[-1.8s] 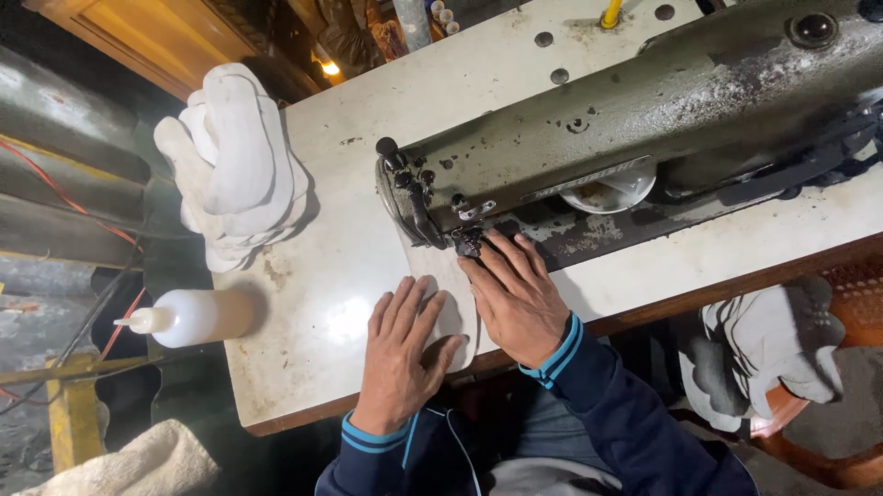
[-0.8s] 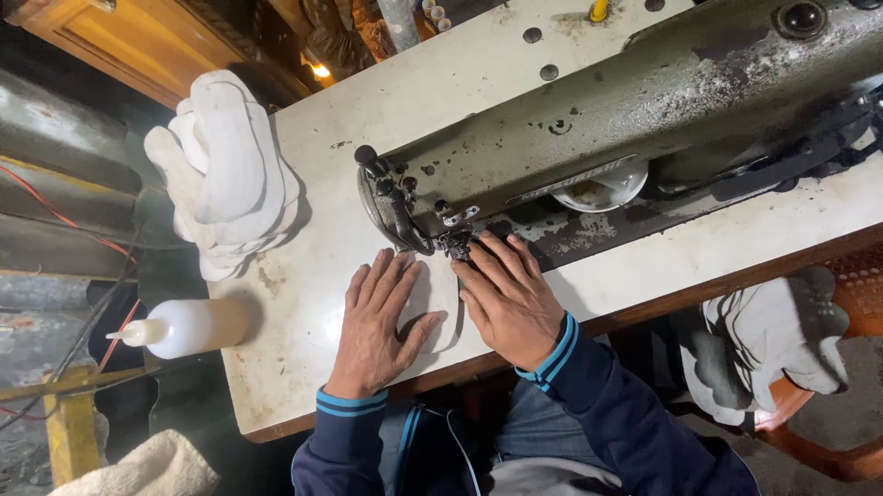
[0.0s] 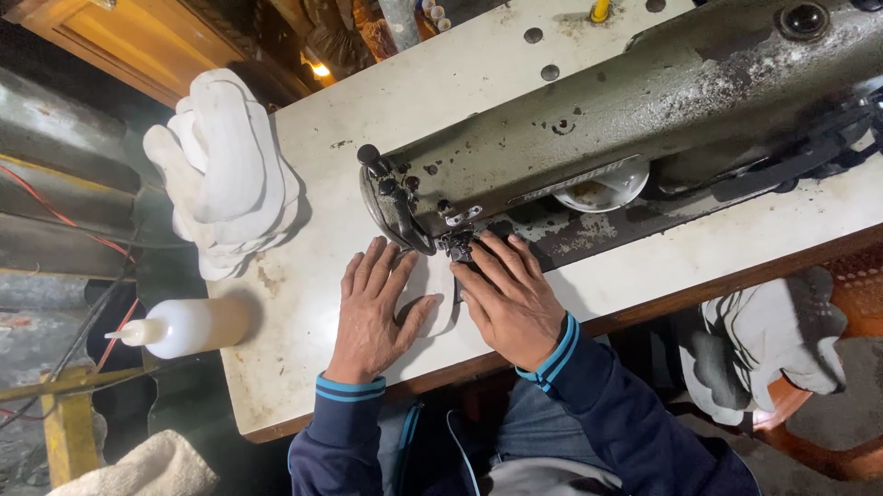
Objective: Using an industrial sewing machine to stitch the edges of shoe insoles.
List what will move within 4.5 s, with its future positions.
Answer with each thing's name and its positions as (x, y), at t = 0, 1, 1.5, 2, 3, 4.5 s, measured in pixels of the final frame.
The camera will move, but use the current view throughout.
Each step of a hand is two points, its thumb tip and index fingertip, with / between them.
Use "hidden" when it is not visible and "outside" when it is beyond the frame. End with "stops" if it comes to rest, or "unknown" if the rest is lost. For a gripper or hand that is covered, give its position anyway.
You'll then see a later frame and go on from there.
white fabric shoe insole: (421, 260) (414, 246) (409, 240) (402, 234) (388, 225) (372, 279)
left hand: (436, 299)/(415, 254) (434, 295)/(414, 248) (431, 287)/(417, 242) (433, 280)/(414, 232) (440, 286)/(412, 223) (420, 311)/(396, 279)

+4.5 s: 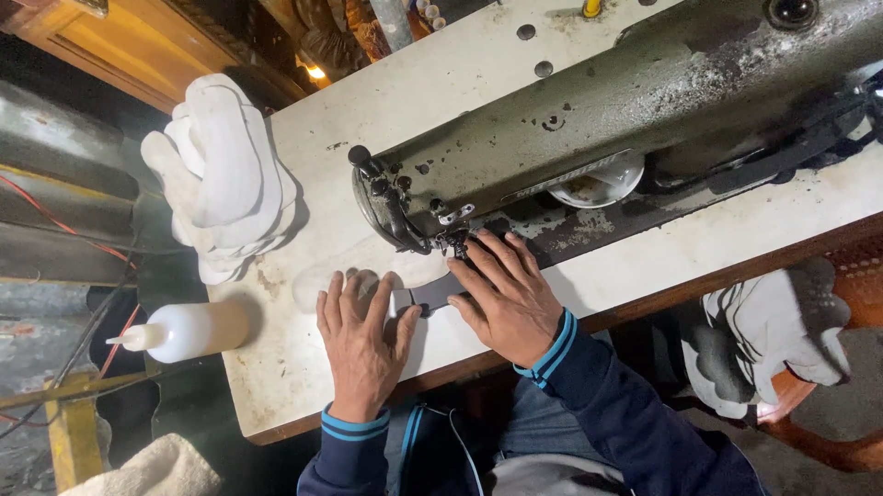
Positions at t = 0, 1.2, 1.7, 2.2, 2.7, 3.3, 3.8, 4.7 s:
white fabric shoe insole: (368, 280) (419, 313) (425, 313) (432, 303) (430, 293) (429, 281) (425, 273) (427, 253)
left hand: (417, 310)/(392, 279) (456, 387)/(432, 351) (429, 361)/(427, 333) (445, 346)/(427, 293) (458, 334)/(420, 264) (454, 320)/(414, 245) (436, 287)/(414, 241) (440, 294)/(412, 243)
right hand: (451, 299)/(450, 262) (449, 300)/(449, 258) (451, 296)/(453, 255) (457, 292)/(452, 256) (456, 292)/(451, 260) (455, 291)/(450, 260) (454, 291)/(449, 261) (466, 287)/(455, 262)

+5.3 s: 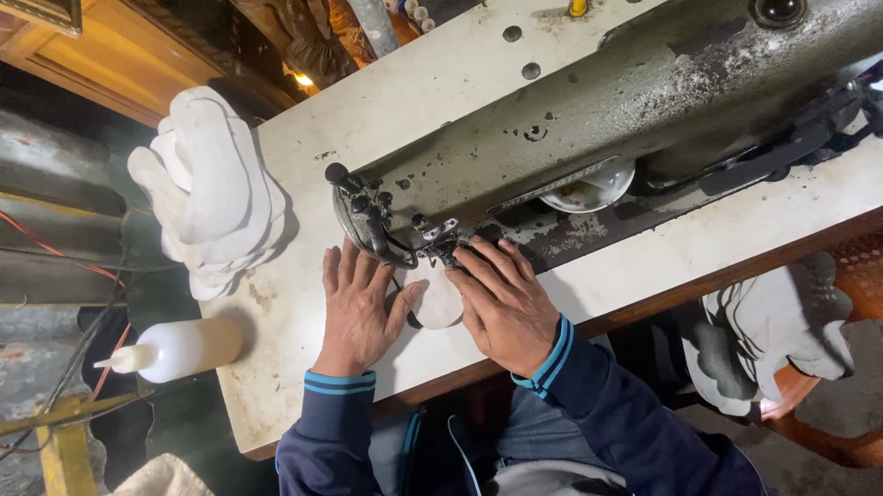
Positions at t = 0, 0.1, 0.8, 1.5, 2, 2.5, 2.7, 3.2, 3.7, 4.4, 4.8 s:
white fabric shoe insole: (415, 251) (414, 248) (408, 231) (399, 219) (395, 213) (374, 215) (366, 220) (340, 270) (378, 334) (416, 319) (422, 320)
left hand: (421, 289)/(399, 238) (419, 285)/(399, 234) (428, 293)/(401, 235) (422, 283)/(394, 231) (418, 277)/(398, 234) (414, 270)/(393, 230) (416, 272)/(389, 236) (410, 294)/(386, 265) (426, 342)/(403, 312) (464, 391)/(441, 351) (430, 374)/(431, 344)
right hand: (466, 296)/(448, 272) (465, 296)/(447, 272) (455, 299)/(445, 273) (456, 301)/(447, 276) (450, 302)/(443, 273) (443, 312)/(442, 272) (440, 311)/(441, 271) (436, 312)/(436, 271) (444, 308)/(437, 268) (445, 302)/(439, 268) (452, 297)/(441, 268)

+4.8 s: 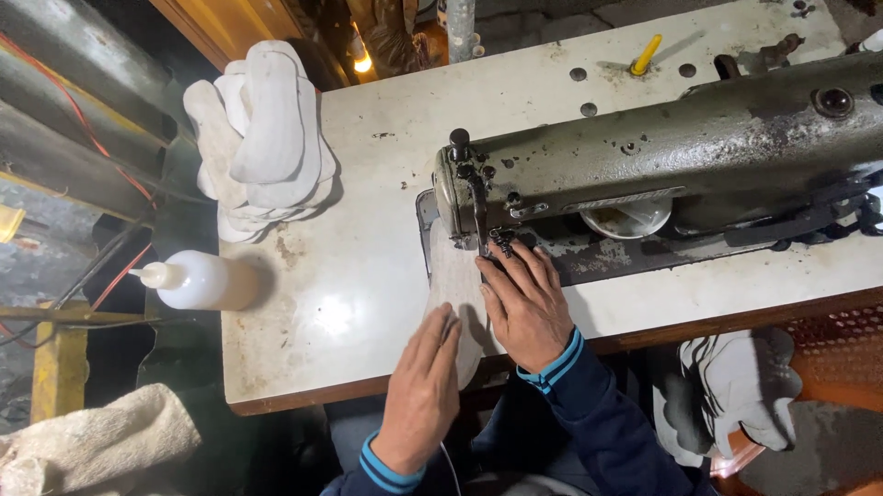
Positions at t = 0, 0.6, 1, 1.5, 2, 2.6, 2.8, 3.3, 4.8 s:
white fabric shoe insole: (454, 302) (456, 290) (454, 283) (452, 276) (449, 264) (449, 251) (448, 250) (446, 241) (438, 219)
left hand: (455, 353)/(461, 325) (456, 323)/(458, 280) (464, 316)/(457, 272) (465, 305)/(449, 257) (453, 282)/(447, 242) (461, 300)/(453, 256) (465, 301)/(451, 253) (458, 293)/(446, 251) (457, 279)/(445, 232)

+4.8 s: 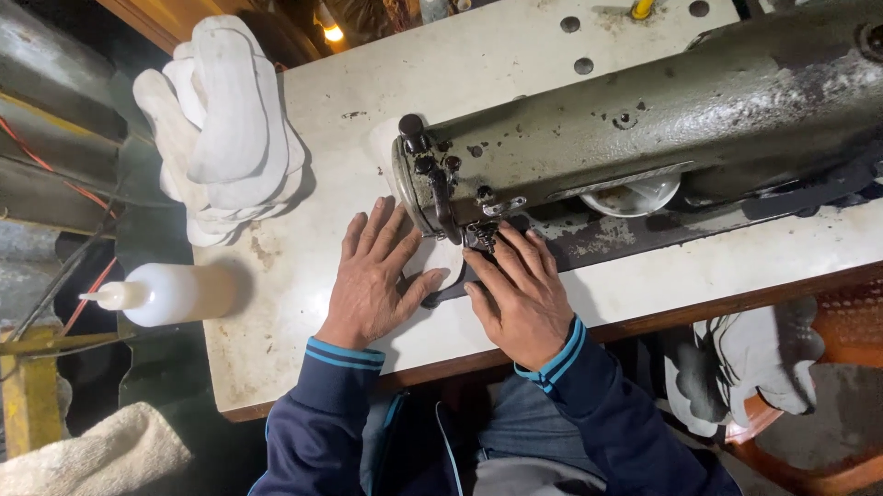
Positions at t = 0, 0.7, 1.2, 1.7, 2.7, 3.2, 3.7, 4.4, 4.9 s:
white fabric shoe insole: (418, 209) (408, 198) (394, 201) (382, 217) (388, 283) (411, 290) (429, 304) (452, 293) (450, 284)
left hand: (444, 274)/(427, 222) (445, 273)/(426, 226) (440, 267)/(424, 238) (438, 270)/(420, 236) (435, 290)/(414, 260) (437, 335)/(418, 298) (456, 381)/(438, 341) (498, 382)/(483, 348) (471, 345)/(456, 297)
right hand: (471, 287)/(468, 255) (469, 285)/(467, 255) (469, 286)/(468, 254) (470, 287)/(469, 255) (470, 285)/(472, 252) (472, 286)/(475, 249) (478, 283)/(476, 251) (491, 277)/(476, 252) (487, 280)/(477, 252)

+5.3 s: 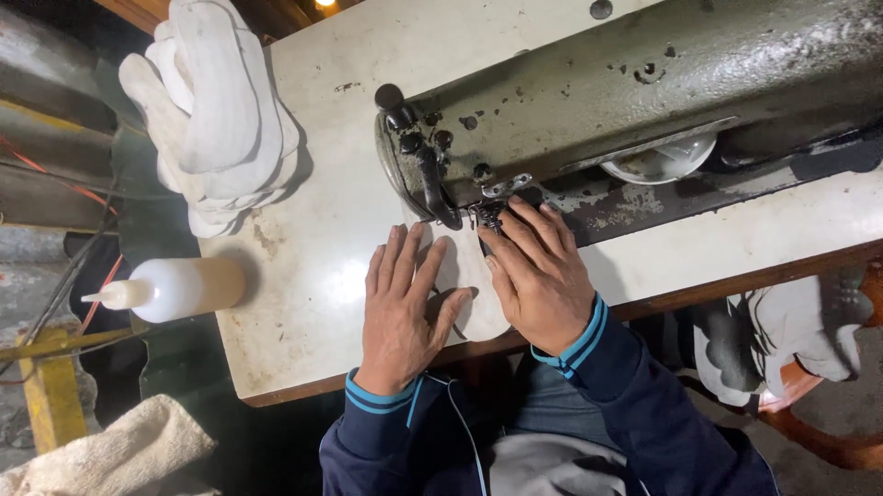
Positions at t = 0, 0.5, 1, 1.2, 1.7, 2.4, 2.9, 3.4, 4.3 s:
white fabric shoe insole: (453, 256) (447, 243) (440, 228) (439, 221) (436, 208) (432, 197) (429, 183) (425, 168) (391, 179)
left hand: (470, 293)/(445, 242) (467, 284)/(441, 227) (453, 271)/(430, 219) (447, 259)/(429, 213) (441, 240)/(425, 200) (462, 264)/(428, 200) (454, 248)/(430, 196) (458, 253)/(433, 200) (454, 251)/(422, 206)
right hand: (490, 256)/(482, 231) (488, 260)/(479, 236) (485, 262)/(477, 236) (484, 262)/(476, 235) (498, 263)/(476, 239) (487, 266)/(475, 238) (486, 267)/(475, 241) (486, 267)/(474, 247) (472, 276)/(471, 239)

